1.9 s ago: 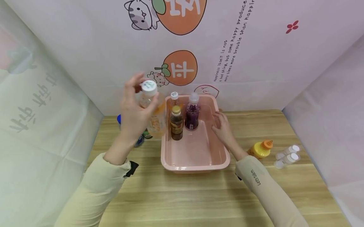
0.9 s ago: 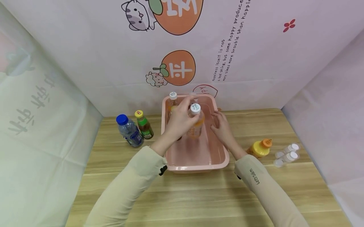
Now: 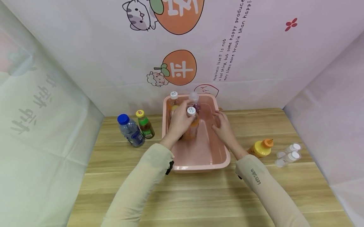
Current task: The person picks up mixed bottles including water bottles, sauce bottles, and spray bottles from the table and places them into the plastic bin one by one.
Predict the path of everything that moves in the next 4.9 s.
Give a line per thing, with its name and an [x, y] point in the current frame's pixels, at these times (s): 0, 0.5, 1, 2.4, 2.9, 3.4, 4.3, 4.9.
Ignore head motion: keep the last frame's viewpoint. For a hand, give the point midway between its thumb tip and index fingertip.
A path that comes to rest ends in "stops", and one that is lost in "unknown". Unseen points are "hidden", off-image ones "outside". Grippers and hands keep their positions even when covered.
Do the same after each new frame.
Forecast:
left hand: [197, 108] [198, 110] [199, 109] [177, 94] [139, 97] [126, 105] [125, 116] [123, 117]

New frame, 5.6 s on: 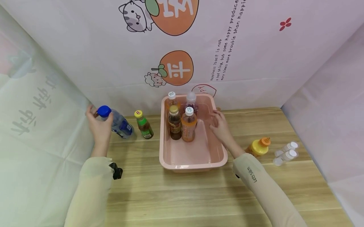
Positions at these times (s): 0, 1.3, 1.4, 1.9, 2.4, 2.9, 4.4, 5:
water bottle with blue cap: [117, 122] [142, 105] [148, 106] [169, 117] [178, 128] [177, 133] [177, 138] [177, 137]
left hand: [106, 108] [134, 83] [139, 84] [165, 94] [179, 109] [178, 119] [177, 123] [178, 122]

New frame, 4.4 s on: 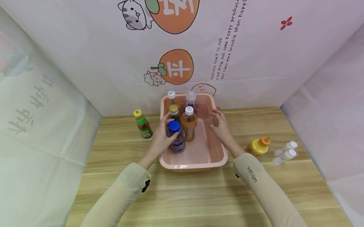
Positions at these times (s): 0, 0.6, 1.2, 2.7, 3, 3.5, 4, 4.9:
left hand: [177, 123] [178, 122] [174, 125] [140, 111] [140, 111] [141, 111] [142, 112] [143, 114]

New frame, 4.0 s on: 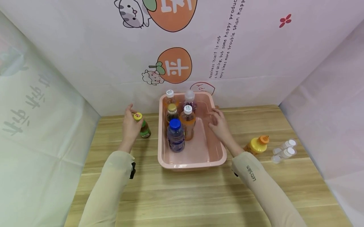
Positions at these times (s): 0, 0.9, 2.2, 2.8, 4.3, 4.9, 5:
green-label sauce bottle with yellow cap: [143, 126] [144, 126] [143, 129] [137, 125] [155, 94] [193, 99] [198, 101]
left hand: [140, 111] [142, 113] [138, 115] [130, 109] [148, 61] [197, 68] [205, 71]

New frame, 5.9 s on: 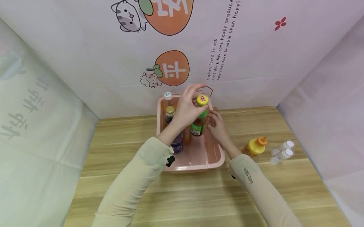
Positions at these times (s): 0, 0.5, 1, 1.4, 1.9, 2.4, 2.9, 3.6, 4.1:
green-label sauce bottle with yellow cap: [200, 118] [200, 122] [201, 125] [201, 127] [201, 128] [202, 127] [199, 127] [192, 127] [192, 127]
left hand: [210, 95] [210, 103] [210, 108] [211, 108] [211, 110] [210, 110] [208, 111] [213, 106] [220, 100]

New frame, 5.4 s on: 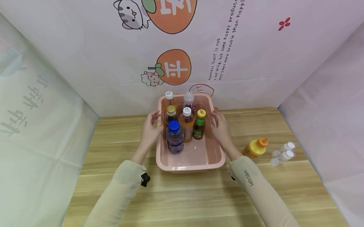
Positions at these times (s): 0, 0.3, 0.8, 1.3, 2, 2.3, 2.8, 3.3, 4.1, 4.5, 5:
yellow squeeze bottle with orange cap: [255, 148] [255, 148] [255, 148] [255, 148] [255, 148] [255, 148] [255, 148] [252, 150] [252, 150] [250, 143] [251, 129]
right hand: [215, 119] [215, 119] [215, 118] [216, 117] [235, 117] [250, 119] [257, 132] [260, 142] [261, 140] [263, 132] [265, 116]

